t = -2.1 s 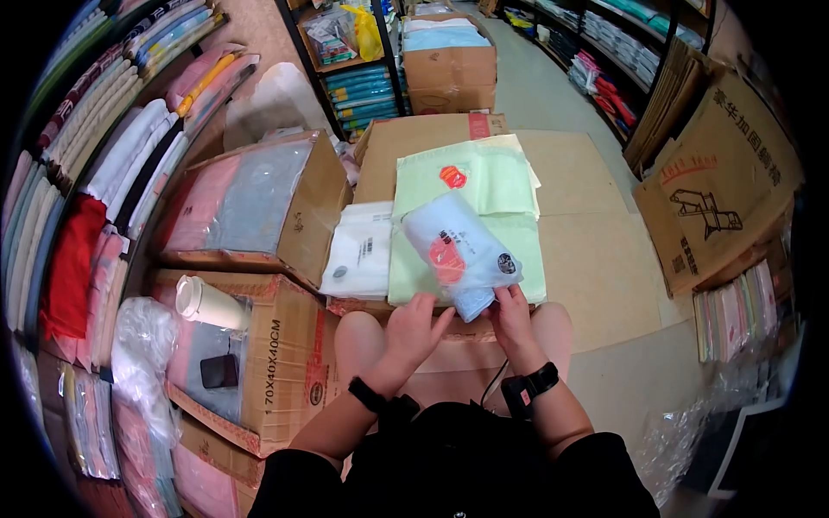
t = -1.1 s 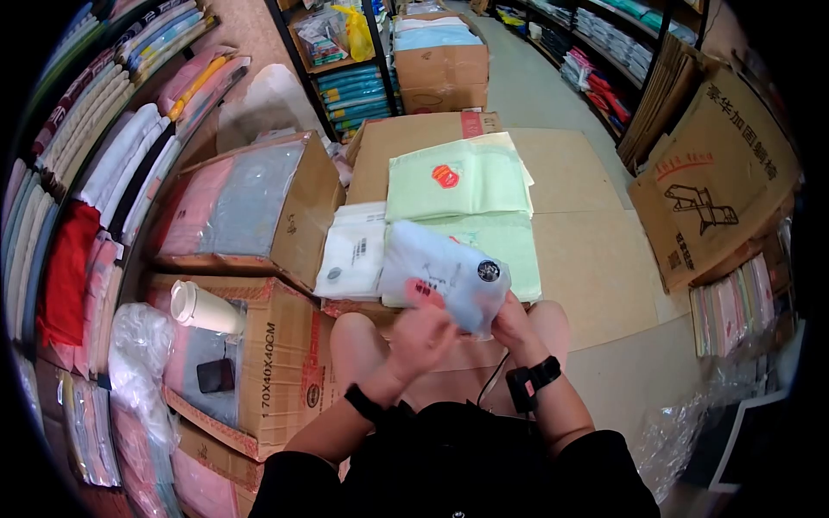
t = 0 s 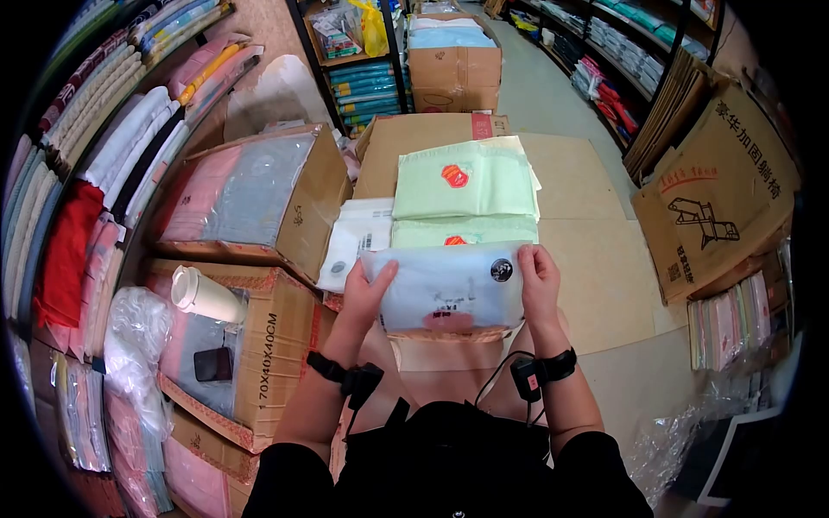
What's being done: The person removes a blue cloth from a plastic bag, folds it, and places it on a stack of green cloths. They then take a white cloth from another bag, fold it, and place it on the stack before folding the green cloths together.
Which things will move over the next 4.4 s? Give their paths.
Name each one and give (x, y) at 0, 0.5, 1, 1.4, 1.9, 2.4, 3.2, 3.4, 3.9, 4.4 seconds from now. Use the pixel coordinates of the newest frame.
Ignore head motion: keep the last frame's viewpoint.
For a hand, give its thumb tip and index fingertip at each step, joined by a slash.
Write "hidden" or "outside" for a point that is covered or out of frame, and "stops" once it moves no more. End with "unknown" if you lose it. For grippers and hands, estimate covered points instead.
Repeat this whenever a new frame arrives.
blue towel in plastic bag: (448, 289) (441, 298) (449, 296) (463, 244) (459, 271) (445, 304) (452, 338) (447, 336) (446, 277) (447, 271)
left hand: (391, 260)/(393, 254) (373, 257)/(385, 257) (403, 296)/(403, 280) (399, 274)/(431, 282) (431, 296)/(440, 301) (426, 296)/(430, 289) (429, 285)/(435, 281) (413, 271)/(425, 273) (436, 296)/(437, 284) (432, 294)/(433, 287)
right hand: (524, 246)/(518, 252) (498, 271)/(496, 273) (509, 258)/(505, 261) (462, 292)/(455, 282) (483, 298)/(495, 301) (480, 332)/(474, 319) (492, 277)/(479, 283) (486, 278)/(477, 285) (477, 270)/(473, 271) (471, 289)/(474, 294)

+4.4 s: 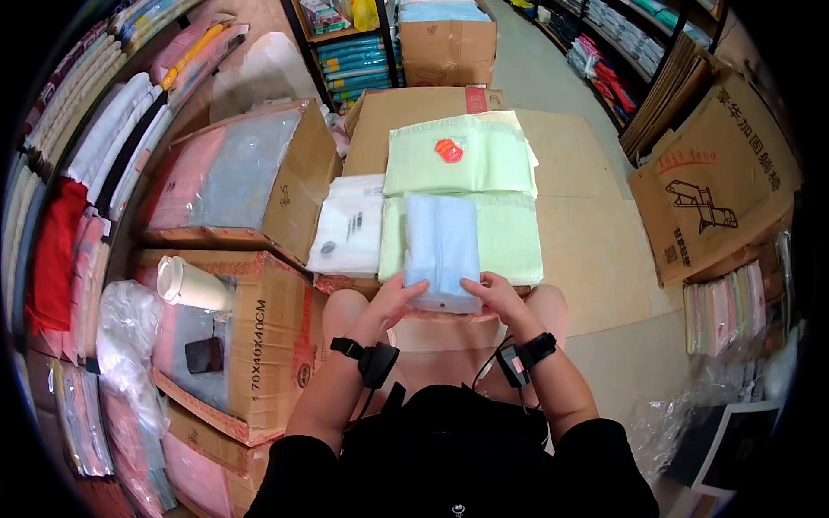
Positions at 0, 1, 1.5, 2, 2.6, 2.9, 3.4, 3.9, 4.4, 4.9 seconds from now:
blue towel in plastic bag: (442, 250) (443, 243) (441, 246) (440, 249) (440, 248) (440, 250) (443, 245) (464, 248) (464, 249) (450, 247)
left hand: (426, 275)/(428, 267) (421, 286)/(430, 287) (462, 296)/(463, 301) (447, 297)/(446, 303) (448, 297)/(445, 303) (427, 294)/(425, 299) (403, 287)/(404, 292) (448, 309)/(453, 314) (444, 307)/(447, 315) (430, 299)/(436, 305)
right hand: (467, 269)/(470, 273) (475, 287)/(472, 295) (468, 298)/(469, 308) (463, 302)/(465, 309) (463, 302)/(464, 310) (465, 301)/(466, 308) (479, 290)/(479, 298) (470, 293)/(467, 302) (498, 279)/(495, 288) (493, 287)/(487, 302)

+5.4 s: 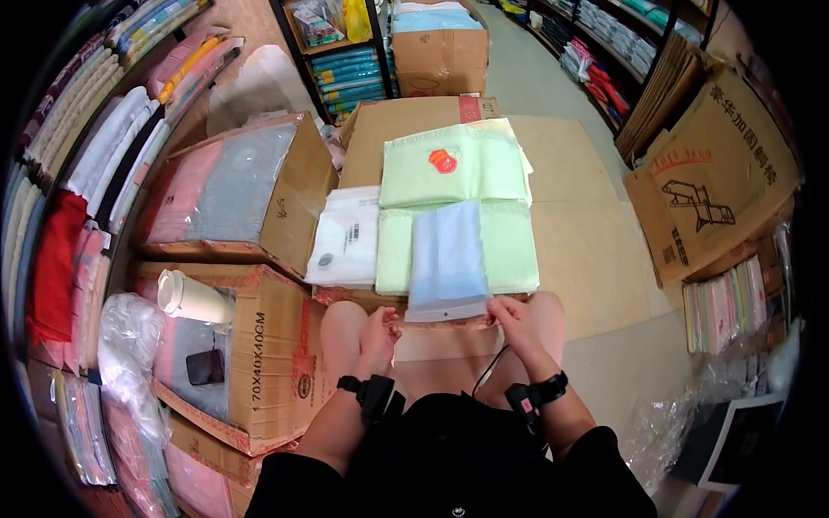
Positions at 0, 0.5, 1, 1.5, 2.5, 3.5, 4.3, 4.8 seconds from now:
blue towel in plastic bag: (448, 259) (441, 266) (446, 280) (280, 117) hidden hidden hidden hidden
light green towel: (487, 246) (487, 246) (487, 246) (487, 246) (454, 246) (449, 187) (465, 249) (483, 242)
left hand: (395, 306)/(397, 307) (421, 288)/(418, 268) (442, 325)/(447, 311) (277, 155)/(282, 138) (393, 278)/(378, 268) (404, 257)/(418, 250) (406, 255)/(400, 251) (475, 289)/(475, 270)
right hand: (488, 299)/(484, 315) (525, 241)/(500, 245) (477, 294)/(477, 278) (508, 291)/(502, 294) (495, 309)/(491, 309) (529, 171)/(515, 157) (530, 262)/(530, 254) (517, 270)/(526, 249)

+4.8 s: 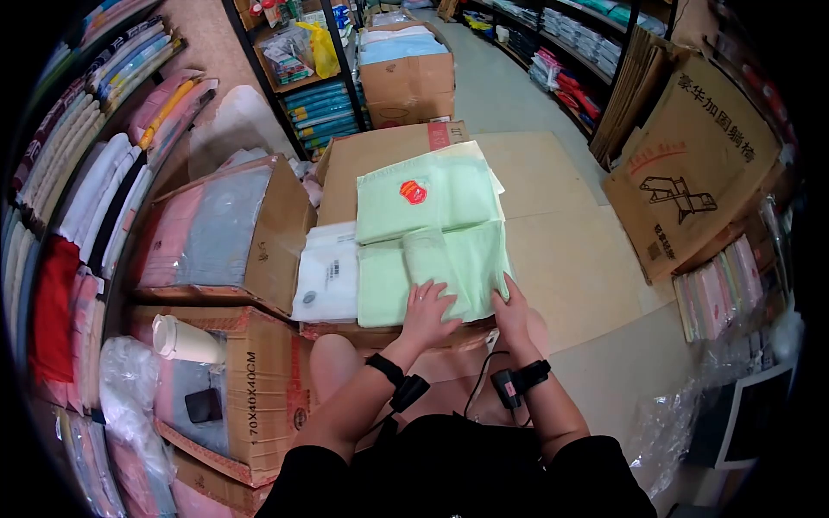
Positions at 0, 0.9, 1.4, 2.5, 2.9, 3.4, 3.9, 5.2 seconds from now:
light green towel: (455, 269) (431, 274) (435, 274) (443, 276) (442, 274) (437, 271) (446, 265) (437, 261)
left hand: (454, 314)/(452, 295) (410, 303)/(405, 280) (423, 321)/(439, 300) (443, 323)/(440, 319) (418, 296)/(404, 300) (410, 290)/(414, 284) (415, 287)/(405, 268) (402, 273)/(407, 275)
right hand: (493, 291)/(501, 269) (460, 301)/(452, 279) (460, 281)/(459, 274) (445, 246)/(457, 244) (449, 249)/(473, 228) (463, 242)/(465, 235) (489, 257)/(485, 252) (431, 270)/(417, 261)

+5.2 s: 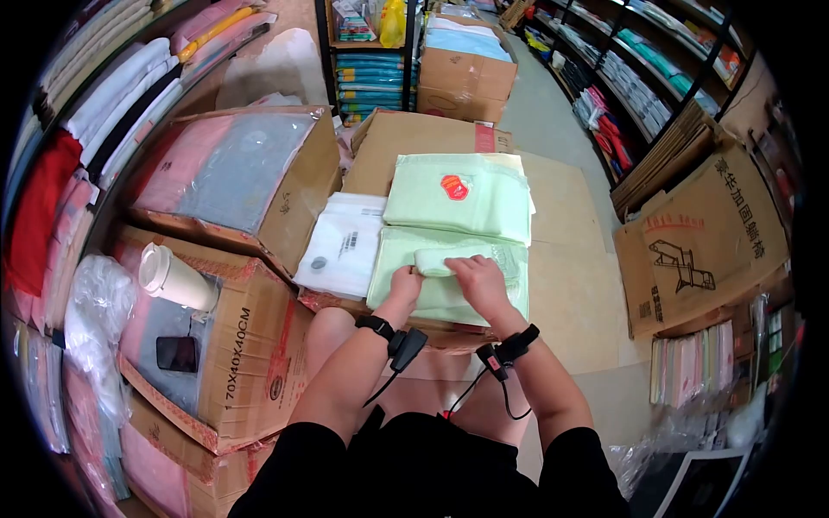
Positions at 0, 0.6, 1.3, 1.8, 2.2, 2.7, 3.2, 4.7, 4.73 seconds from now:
left hand: (424, 265)/(426, 268) (431, 267)/(431, 264) (431, 259)/(428, 263) (431, 249)/(418, 269) (431, 252)/(417, 263) (462, 293)/(449, 262) (418, 276)/(404, 271) (350, 274)/(350, 265) (344, 275)/(344, 268)
right hand: (461, 271)/(451, 258) (497, 276)/(499, 255) (496, 262)/(508, 261) (504, 253)/(510, 261) (499, 255)/(508, 262) (467, 280)/(476, 258) (478, 274)/(487, 254) unknown

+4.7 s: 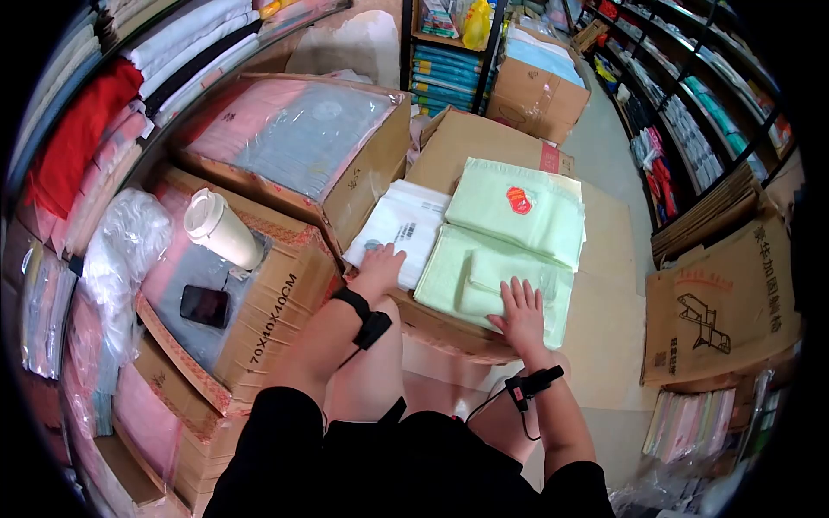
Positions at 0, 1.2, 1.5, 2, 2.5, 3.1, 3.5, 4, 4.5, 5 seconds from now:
frosted plastic bag: (396, 236) (402, 240) (399, 237) (434, 315) (462, 330) (450, 289) (456, 288) (485, 321) (483, 334) (430, 284)
left hand: (397, 262)/(399, 255) (397, 245)/(387, 243) (415, 219)/(407, 228) (478, 295)/(470, 308) (457, 323)/(443, 325) (482, 303)/(478, 297) (492, 357)/(499, 348) (497, 387)/(500, 381) (499, 402)/(501, 395) (413, 286)/(418, 277)

